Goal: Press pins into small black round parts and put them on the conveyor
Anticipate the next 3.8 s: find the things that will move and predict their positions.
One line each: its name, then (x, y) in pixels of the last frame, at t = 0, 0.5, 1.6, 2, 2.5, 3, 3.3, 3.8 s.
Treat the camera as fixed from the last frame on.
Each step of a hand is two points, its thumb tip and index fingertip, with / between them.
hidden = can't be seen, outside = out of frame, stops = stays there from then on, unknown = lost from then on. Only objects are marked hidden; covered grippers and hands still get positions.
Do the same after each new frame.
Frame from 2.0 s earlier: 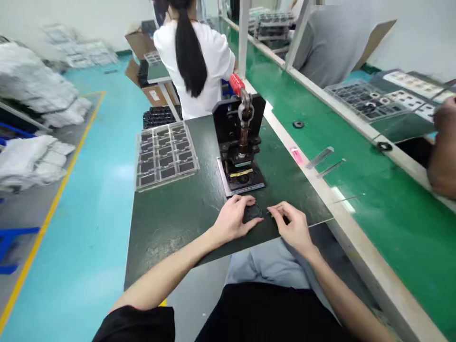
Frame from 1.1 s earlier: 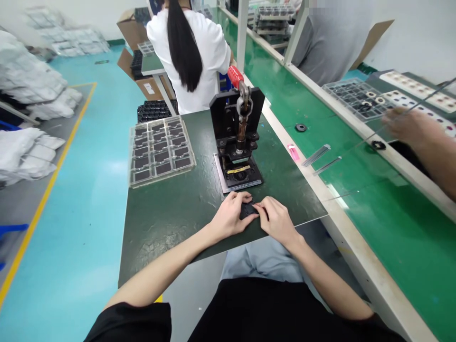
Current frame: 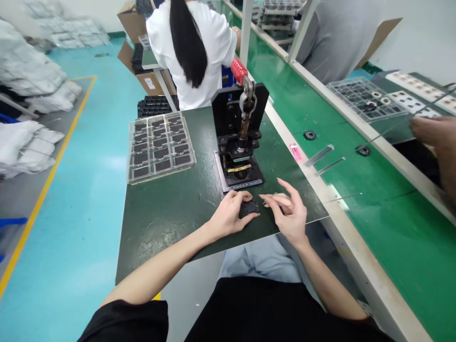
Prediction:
thin metal pins: (266, 198) (256, 199) (257, 201) (272, 198) (258, 199) (299, 196) (336, 193) hidden
right hand: (268, 198)/(270, 183) (259, 201)/(258, 203) (259, 201)/(258, 202) (275, 195)/(275, 198) (259, 198)/(260, 204) (258, 200)/(259, 210) (339, 189)/(328, 193) (346, 174)/(349, 171)

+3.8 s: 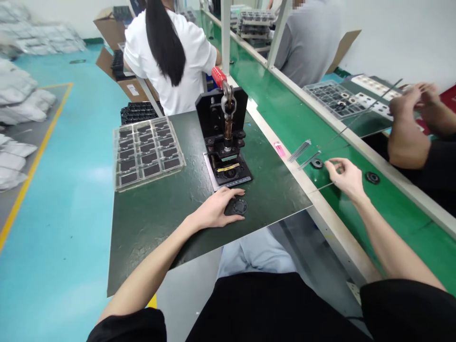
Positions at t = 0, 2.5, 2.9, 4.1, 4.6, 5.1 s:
black round part: (237, 205) (233, 174) (231, 174) (361, 139) (341, 141) (341, 141)
black round part: (317, 163) (317, 163) hidden hidden (240, 201) (242, 204)
left hand: (245, 219)/(247, 194) (233, 187)/(213, 172) (255, 217)/(262, 206) (241, 205)/(247, 196) (243, 203)/(242, 190) (249, 211)/(248, 198)
right hand: (326, 167)/(329, 164) (204, 59)/(233, 81) (233, 168)/(244, 173) (350, 130)/(365, 142) (389, 180)/(379, 168) (235, 163)/(231, 168)

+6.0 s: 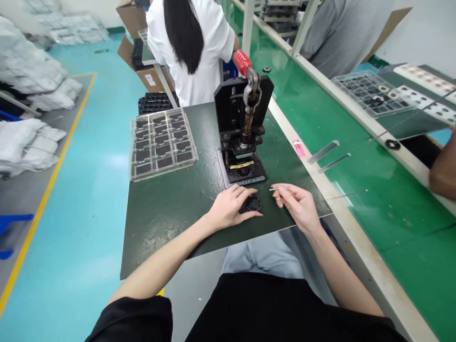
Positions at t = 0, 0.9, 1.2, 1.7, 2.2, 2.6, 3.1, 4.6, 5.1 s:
thin metal pins: (274, 190) (261, 197) (266, 196) (276, 193) (263, 195) (271, 194) (284, 188) (259, 199) (293, 183)
right hand: (277, 188)/(272, 189) (262, 197)/(268, 206) (260, 200)/(264, 209) (283, 194)/(275, 186) (272, 196)/(262, 189) (276, 191)/(271, 189) (282, 188)/(278, 188) (262, 200)/(261, 206) (293, 184)/(293, 191)

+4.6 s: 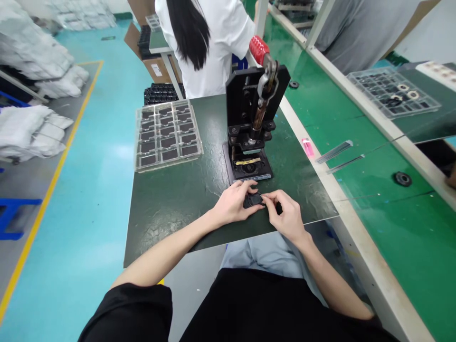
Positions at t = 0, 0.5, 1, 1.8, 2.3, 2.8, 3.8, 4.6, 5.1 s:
black round part: (254, 199) (255, 199) (253, 201) (254, 165) (250, 167) (250, 167) (250, 167) (255, 165) (455, 172)
thin metal pins: (263, 197) (299, 183) hidden hidden hidden hidden hidden hidden hidden
left hand: (260, 207)/(257, 185) (263, 207)/(256, 189) (243, 180)/(242, 176) (239, 178)/(239, 175) (240, 179)/(239, 176) (245, 180)/(235, 170) (244, 180)/(236, 171) (239, 180)/(233, 169) (237, 177)/(229, 167)
right hand: (266, 198)/(264, 203) (299, 184)/(299, 191) (283, 195)/(274, 194) (249, 171)/(248, 159) (271, 155)/(269, 155) unknown

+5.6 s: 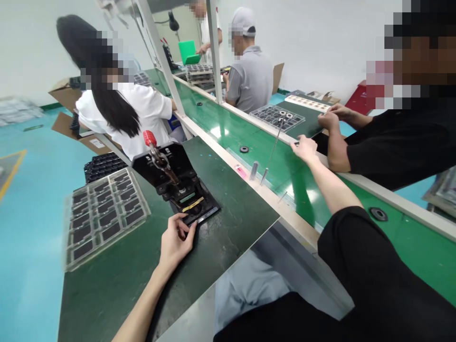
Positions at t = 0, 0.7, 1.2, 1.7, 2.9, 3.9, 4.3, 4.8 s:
black round part: (297, 143) (287, 158) stops
black round part: (244, 149) (239, 191) (233, 253) (212, 247) (215, 247) (216, 243) (215, 246) (214, 247)
thin metal pins: hidden hidden hidden hidden (204, 202) (227, 231) (227, 236) (230, 229)
left hand: (195, 224)/(185, 217) (197, 226)/(194, 223) (219, 242)/(220, 234) (215, 238)/(215, 227) (232, 256)/(221, 225) (230, 250)/(219, 224) stops

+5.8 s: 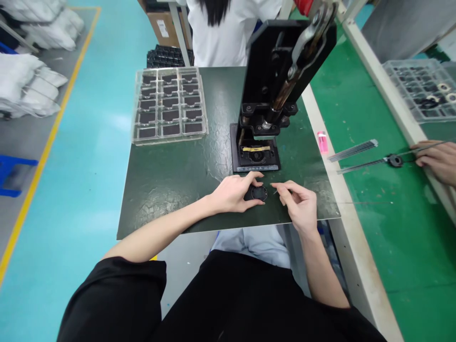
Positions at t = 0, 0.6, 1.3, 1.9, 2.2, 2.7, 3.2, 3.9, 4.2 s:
black round part: (256, 193) (256, 194) (253, 193) (245, 188) (245, 188) (245, 187) (246, 185) (253, 187) (255, 189)
thin metal pins: (276, 191) (266, 189) hidden hidden hidden hidden hidden hidden hidden
left hand: (263, 205)/(262, 179) (263, 204)/(262, 178) (260, 203)/(259, 178) (247, 195)/(250, 174) (247, 194)/(250, 174) (248, 192)/(249, 175) (248, 192)/(246, 175) (252, 199)/(250, 176) (249, 199)/(251, 176)
right hand: (277, 186)/(271, 186) (273, 189)/(264, 190) (268, 189)/(261, 194) (257, 184)/(253, 191) (258, 183)/(256, 192) (258, 182)/(255, 190) (274, 180)/(265, 181) (287, 186)/(279, 188) (251, 196)/(260, 184)

